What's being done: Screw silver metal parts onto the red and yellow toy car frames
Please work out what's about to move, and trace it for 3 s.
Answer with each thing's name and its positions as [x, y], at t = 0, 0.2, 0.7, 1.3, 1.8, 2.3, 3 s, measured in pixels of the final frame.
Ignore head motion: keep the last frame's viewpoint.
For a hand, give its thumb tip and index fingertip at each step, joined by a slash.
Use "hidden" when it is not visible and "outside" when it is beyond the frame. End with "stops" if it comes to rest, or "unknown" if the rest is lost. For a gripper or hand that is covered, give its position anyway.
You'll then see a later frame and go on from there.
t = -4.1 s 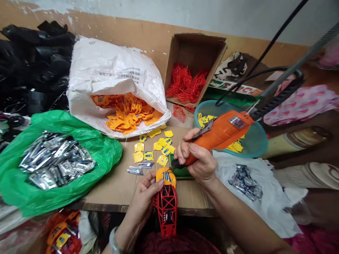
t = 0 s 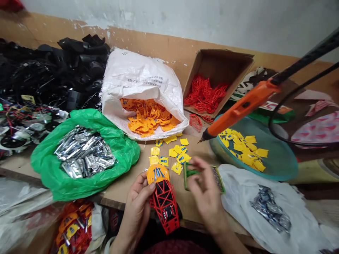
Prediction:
red and yellow toy car frame: [163, 198] [161, 191] [157, 193] [156, 179] [162, 181] [163, 179] [163, 176]
small yellow panel with blue sticker: hidden hidden hidden [173, 148] [169, 176] [170, 176] [173, 175]
left hand: [156, 181]/[154, 172] [161, 183]/[155, 169] [162, 189]/[158, 178] [157, 172]/[156, 166] [164, 175]/[161, 166] [165, 172]/[161, 164] [164, 171]/[162, 164]
right hand: [190, 171]/[196, 157] [166, 184]/[163, 172] [176, 149]/[174, 146] [176, 151]/[174, 156] [172, 179]/[173, 178] [172, 179]/[169, 172] [174, 182]/[175, 165]

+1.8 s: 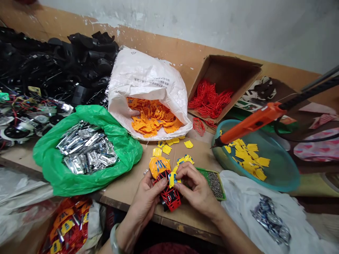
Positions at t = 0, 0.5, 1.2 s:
right hand: [175, 182]/[177, 181] [175, 182]/[173, 174] [176, 185]/[178, 168]

